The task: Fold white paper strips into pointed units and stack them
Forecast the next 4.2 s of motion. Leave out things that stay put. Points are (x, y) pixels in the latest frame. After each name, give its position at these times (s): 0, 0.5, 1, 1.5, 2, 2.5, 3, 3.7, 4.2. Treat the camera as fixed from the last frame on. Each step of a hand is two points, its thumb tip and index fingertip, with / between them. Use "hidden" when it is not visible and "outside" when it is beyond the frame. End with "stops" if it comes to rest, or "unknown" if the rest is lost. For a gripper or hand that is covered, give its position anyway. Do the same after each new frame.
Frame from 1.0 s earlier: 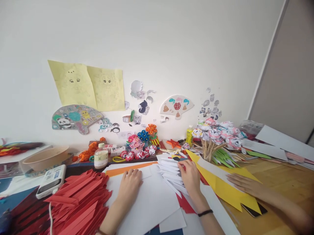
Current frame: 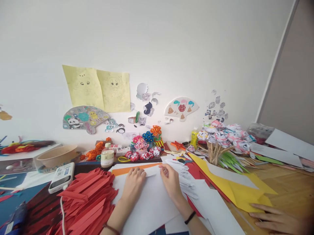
white paper strip: (151, 172) (149, 174) (152, 174) (156, 172) (151, 177) (150, 182) (149, 185) (148, 192) (154, 184)
left hand: (143, 176)/(145, 178) (140, 176)/(143, 177) (147, 174)/(149, 169) (148, 180)/(156, 169) (151, 174)/(152, 174) (151, 174)/(152, 175) (150, 173)/(151, 176) (150, 176)/(149, 183) (154, 179)/(152, 187)
right hand: (163, 169)/(160, 167) (160, 172)/(157, 171) (155, 171)/(154, 178) (157, 170)/(153, 174) (153, 175)/(153, 182) (154, 174)/(155, 176) (152, 178)/(152, 181) (152, 179)/(153, 182) (159, 172)/(160, 175)

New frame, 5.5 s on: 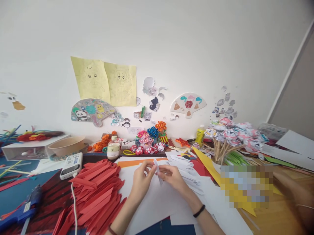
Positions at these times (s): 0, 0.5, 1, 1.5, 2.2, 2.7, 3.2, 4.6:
white paper strip: (158, 172) (158, 178) (160, 177) (161, 176) (162, 181) stops
right hand: (159, 172)/(157, 169) (157, 175)/(157, 176) (158, 174)/(167, 179) (159, 172)/(166, 178) (158, 172)/(169, 177) (159, 172)/(171, 176) (159, 173)/(171, 177) (159, 172)/(168, 178)

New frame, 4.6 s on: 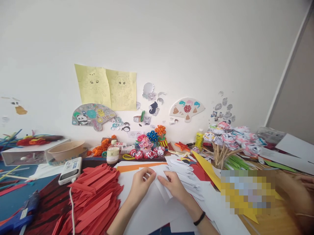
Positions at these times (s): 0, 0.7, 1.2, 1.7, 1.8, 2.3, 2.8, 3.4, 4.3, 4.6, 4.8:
white paper strip: (163, 187) (163, 187) (164, 184) (164, 186) (163, 187) (161, 177) (161, 163) (160, 166) (162, 165) (160, 167) (159, 167)
left hand: (156, 173)/(155, 176) (155, 174)/(154, 179) (156, 174)/(155, 179) (155, 173)/(155, 178) (155, 173)/(155, 177) (153, 177)/(152, 181) (157, 172)/(156, 178) (158, 177)/(159, 181) (158, 178)/(158, 178) (154, 179)/(160, 179) (154, 178)/(159, 181)
right hand: (159, 176)/(167, 182) (158, 177)/(170, 181) (160, 174)/(170, 179) (160, 176)/(171, 180) (159, 178)/(170, 180) (164, 171)/(164, 165) (162, 171)/(158, 174) (161, 174)/(162, 182) (162, 171)/(163, 180) (162, 173)/(166, 182) (161, 174)/(164, 184)

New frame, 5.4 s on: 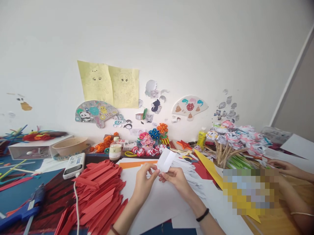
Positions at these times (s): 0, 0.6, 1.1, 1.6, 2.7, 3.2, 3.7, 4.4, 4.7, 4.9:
left hand: (158, 170)/(157, 169) (159, 170)/(157, 173) (159, 170)/(157, 174) (158, 169)/(158, 174) (162, 172)/(161, 179) (160, 171)/(158, 178) (159, 170)/(158, 175) (158, 168)/(157, 175) (159, 169)/(157, 177) (159, 170)/(156, 178)

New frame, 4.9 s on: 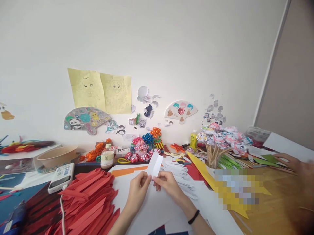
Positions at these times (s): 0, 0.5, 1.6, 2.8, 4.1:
white paper strip: (155, 166) (157, 169) (156, 184) (155, 188) (157, 189)
left hand: (151, 175)/(148, 183) (154, 178)/(149, 187) (151, 176)/(150, 174) (151, 175)/(151, 176) (151, 175)/(151, 181)
right hand: (154, 177)/(154, 183) (155, 177)/(157, 182) (154, 179)/(152, 180) (152, 180)/(162, 185) (153, 180)/(166, 182)

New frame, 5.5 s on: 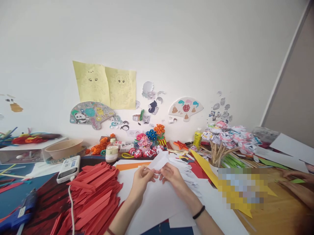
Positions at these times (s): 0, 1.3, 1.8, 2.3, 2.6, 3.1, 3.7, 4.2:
white paper strip: (159, 163) (159, 165) (159, 164) (161, 167) (160, 165) (162, 167) stops
left hand: (155, 168)/(152, 173) (159, 176)/(159, 178) (156, 171)/(153, 169) (156, 172)/(155, 177) (156, 171)/(156, 178) (157, 172)/(157, 177) (159, 172)/(160, 181) (158, 172)/(159, 178)
right hand: (162, 168)/(160, 165) (162, 172)/(162, 178) (159, 176)/(156, 173) (159, 175)/(156, 175) (159, 174)/(157, 177) (159, 175)/(158, 176) (161, 172)/(161, 175) (160, 172)/(161, 175)

